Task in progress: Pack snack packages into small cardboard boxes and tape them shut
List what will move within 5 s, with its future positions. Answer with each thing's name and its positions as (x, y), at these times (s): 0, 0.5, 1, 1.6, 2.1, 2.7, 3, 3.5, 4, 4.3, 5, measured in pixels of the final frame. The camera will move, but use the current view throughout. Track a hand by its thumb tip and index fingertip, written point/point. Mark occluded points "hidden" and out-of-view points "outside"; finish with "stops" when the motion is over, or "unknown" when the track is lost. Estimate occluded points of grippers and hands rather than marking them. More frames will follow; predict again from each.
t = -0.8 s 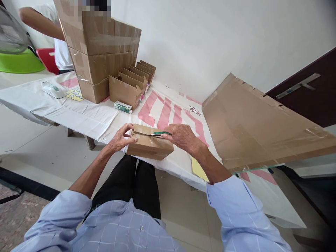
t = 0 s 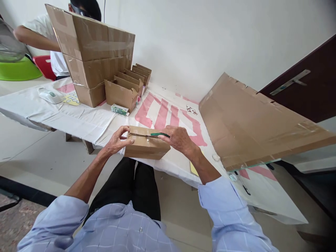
green utility knife: (160, 134) (169, 138) (178, 138) (163, 140) (163, 136) (160, 135) (163, 135) (167, 132) (175, 151) (175, 152) (177, 153)
left hand: (134, 140)/(129, 134) (134, 140)/(129, 133) (134, 140)/(130, 133) (134, 138)/(129, 131) (134, 137)/(131, 131) (134, 138)/(130, 132) (134, 138)/(131, 132) (135, 138)/(134, 131) (138, 142)/(137, 131) (140, 143)/(135, 136) (149, 137)/(151, 136)
right hand: (159, 135)/(159, 135) (167, 138)/(164, 137) (174, 137)/(172, 139) (163, 136)/(168, 146) (162, 136)/(160, 140) (160, 134)/(160, 135) (162, 135)/(163, 136) (167, 131)/(165, 132) (176, 144)/(175, 144) (160, 137)/(155, 134) (154, 135)/(152, 137)

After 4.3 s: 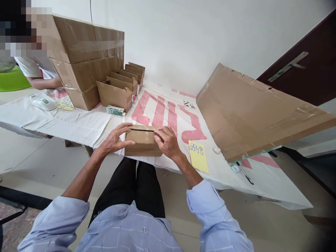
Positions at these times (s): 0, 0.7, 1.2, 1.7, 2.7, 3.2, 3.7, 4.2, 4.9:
left hand: (136, 143)/(132, 136) (146, 136)/(147, 134) (147, 133)/(147, 135) (146, 132)/(145, 135) (136, 133)/(137, 134) (136, 132)/(137, 134) (136, 132)/(137, 134) (136, 133)/(137, 135) (139, 137)/(138, 133)
right hand: (157, 135)/(152, 132) (151, 133)/(149, 135) (151, 133)/(148, 135) (150, 133)/(148, 135) (149, 135)/(144, 136) (149, 137)/(144, 137) (147, 143)/(144, 140) (147, 143)/(145, 142) (146, 146)/(147, 143)

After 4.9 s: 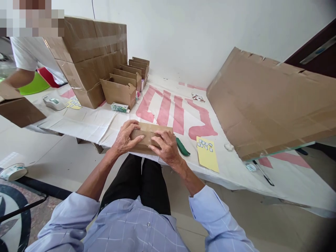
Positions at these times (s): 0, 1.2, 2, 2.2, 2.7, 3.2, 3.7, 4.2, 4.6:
left hand: (142, 134)/(140, 130) (135, 136)/(136, 124) (136, 128)/(138, 118) (138, 125)/(140, 120) (139, 126)/(143, 127) (140, 126)/(143, 127) stops
right hand: (149, 143)/(150, 140) (154, 143)/(151, 144) (156, 138)/(152, 137) (157, 131)/(152, 127) (154, 128)/(152, 129) (151, 126)/(153, 130) (153, 125)/(156, 129) (155, 121)/(157, 124) (156, 119)/(156, 120)

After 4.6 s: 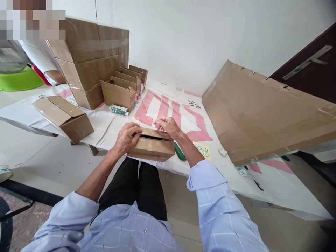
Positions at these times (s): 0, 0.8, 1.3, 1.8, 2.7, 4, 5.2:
small cardboard box: (150, 144) (150, 144) (150, 144) (151, 144) (141, 135) stops
crumpled wad of clear tape: (223, 153) (223, 153) (223, 153) (223, 153) hidden (233, 160) (153, 202)
left hand: (139, 132)/(142, 133) (139, 132)/(142, 134) (139, 132)/(142, 134) (138, 133)/(142, 135) (158, 139)/(162, 129) (223, 157)/(222, 155) (154, 190)/(157, 170)
right hand: (156, 123)/(156, 125) (152, 133)/(149, 132) (150, 128)/(151, 130) (153, 118)/(156, 121) (223, 157)/(222, 159) (235, 172)/(232, 173) (165, 177)/(160, 182)

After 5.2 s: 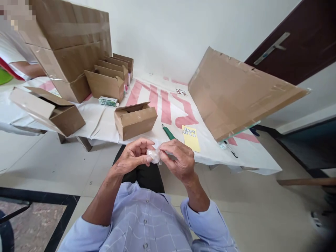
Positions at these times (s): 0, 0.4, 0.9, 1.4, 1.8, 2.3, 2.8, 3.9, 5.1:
crumpled wad of clear tape: (153, 156) (140, 169) (148, 170) (149, 158) (148, 152) (146, 150) (148, 152) (151, 157) (159, 159)
left hand: (152, 160)/(153, 146) (146, 167)/(150, 157) (150, 167)/(155, 160) (150, 155)/(151, 152) (148, 148)/(149, 144) (148, 146)/(147, 142) (151, 148)/(150, 144) (153, 153)/(157, 150) (156, 156)/(161, 154)
right hand: (161, 149)/(157, 152) (155, 158)/(149, 162) (159, 157)/(152, 161) (154, 152)/(153, 156) (149, 157)/(150, 145) (150, 154)/(146, 156) (149, 153)/(147, 157) (151, 154)/(150, 165) (152, 156)/(154, 156)

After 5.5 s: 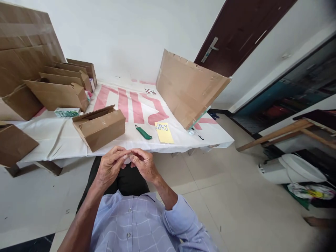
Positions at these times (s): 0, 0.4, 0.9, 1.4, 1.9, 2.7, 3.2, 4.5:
small cardboard box: (101, 127) (101, 127) (101, 127) (101, 127) (103, 124) (106, 129) (108, 130) (123, 116)
crumpled wad of clear tape: (128, 159) (167, 130) (178, 125) (176, 120) (174, 122) (174, 122) (174, 122) hidden
red snack packet: hidden hidden hidden hidden hidden (107, 131) (108, 132) (127, 100)
left hand: (127, 155)/(132, 153) (132, 148)/(134, 141) (128, 148)/(130, 144) (107, 140)/(106, 134) (78, 124)/(85, 126) (97, 135)/(92, 121) (92, 129)/(88, 118) (114, 128)/(110, 110)
right hand: (128, 156)/(126, 154) (168, 129)/(166, 129) (181, 126)/(180, 128) (173, 119)/(171, 120) (120, 117)/(119, 110) (116, 134)/(116, 137) (122, 126)/(122, 129) (136, 98)/(135, 98)

